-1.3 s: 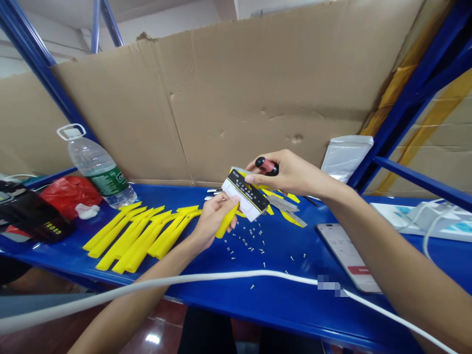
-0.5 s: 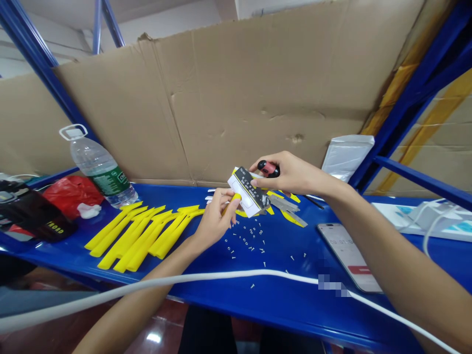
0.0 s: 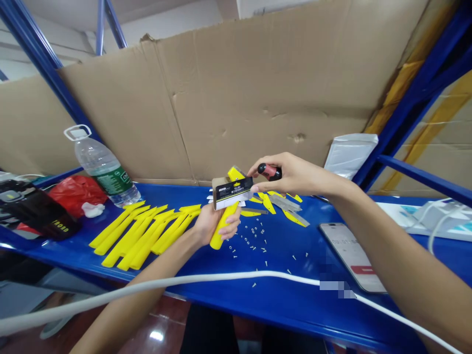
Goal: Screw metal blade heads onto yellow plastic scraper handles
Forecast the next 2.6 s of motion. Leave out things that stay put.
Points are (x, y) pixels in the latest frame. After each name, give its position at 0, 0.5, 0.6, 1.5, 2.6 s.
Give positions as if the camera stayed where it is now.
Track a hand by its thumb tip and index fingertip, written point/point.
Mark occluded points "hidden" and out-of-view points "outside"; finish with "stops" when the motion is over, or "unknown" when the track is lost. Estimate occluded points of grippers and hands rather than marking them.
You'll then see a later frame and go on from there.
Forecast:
yellow scraper with black-and-white card sleeve: (228, 211) (231, 204) (232, 204) (261, 223) (305, 244)
red and black screwdriver: (270, 172) (274, 164) (274, 165) (311, 155) (297, 198)
left hand: (233, 196)/(232, 214) (235, 195)/(243, 203) (235, 195)/(245, 203) (271, 195)/(272, 223) (337, 295)/(305, 251)
right hand: (250, 190)/(250, 180) (249, 181)/(281, 170) (250, 181)/(281, 170) (277, 182)/(278, 174) (291, 216)/(292, 212)

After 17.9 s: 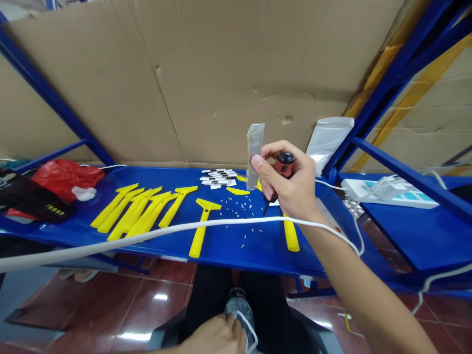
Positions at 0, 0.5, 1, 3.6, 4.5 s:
red and black screwdriver: (280, 170) (282, 171) (235, 177) (246, 143) (228, 168)
clear water bottle with green label: (240, 315) (239, 314) (243, 325) (182, 285) (172, 283)
yellow plastic scraper handle: (201, 225) (201, 225) (201, 225) (201, 225) (204, 202)
metal scraper blade: (254, 156) (255, 162) (221, 186) (222, 152) (216, 178)
left hand: (241, 341)/(235, 333) (241, 341)/(237, 335) outside/(257, 320) (188, 275)/(187, 281) (207, 209)/(205, 202)
right hand: (250, 159)/(258, 159) (251, 169)/(261, 165) (216, 187)/(225, 188) (223, 154)/(226, 155) (216, 179)/(221, 181)

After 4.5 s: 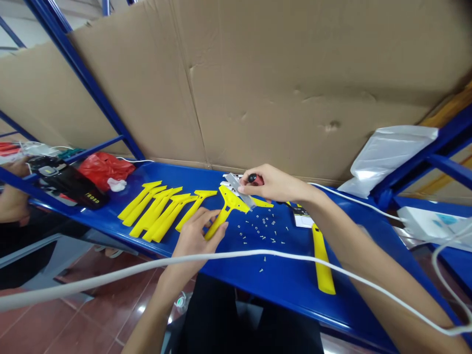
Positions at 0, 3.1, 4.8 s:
red and black screwdriver: (254, 180) (299, 180) (289, 156)
yellow plastic scraper handle: (223, 214) (250, 180) (249, 196)
metal scraper blade: (240, 190) (262, 161) (265, 164)
crumpled white tissue: (117, 184) outside (139, 167)
left hand: (226, 223)/(224, 214) outside/(246, 339) (226, 200)/(226, 195)
right hand: (240, 191)/(244, 193) (269, 164)/(265, 157) (266, 167)/(263, 166)

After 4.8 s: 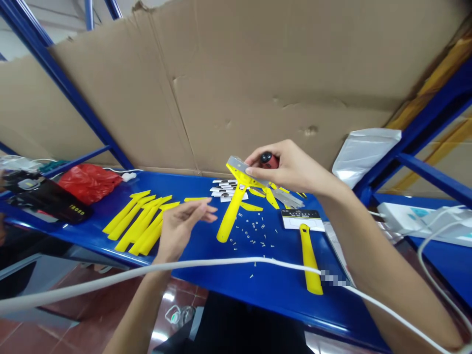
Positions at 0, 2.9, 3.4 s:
red and black screwdriver: (268, 161) outside (246, 190)
yellow plastic scraper handle: (235, 202) (212, 209) (206, 208)
metal scraper blade: (246, 170) (218, 178) (209, 175)
left hand: (212, 208)/(212, 202) (214, 177)/(218, 192) (208, 174)/(213, 191)
right hand: (247, 173)/(246, 172) outside/(125, 353) (231, 192)/(231, 173)

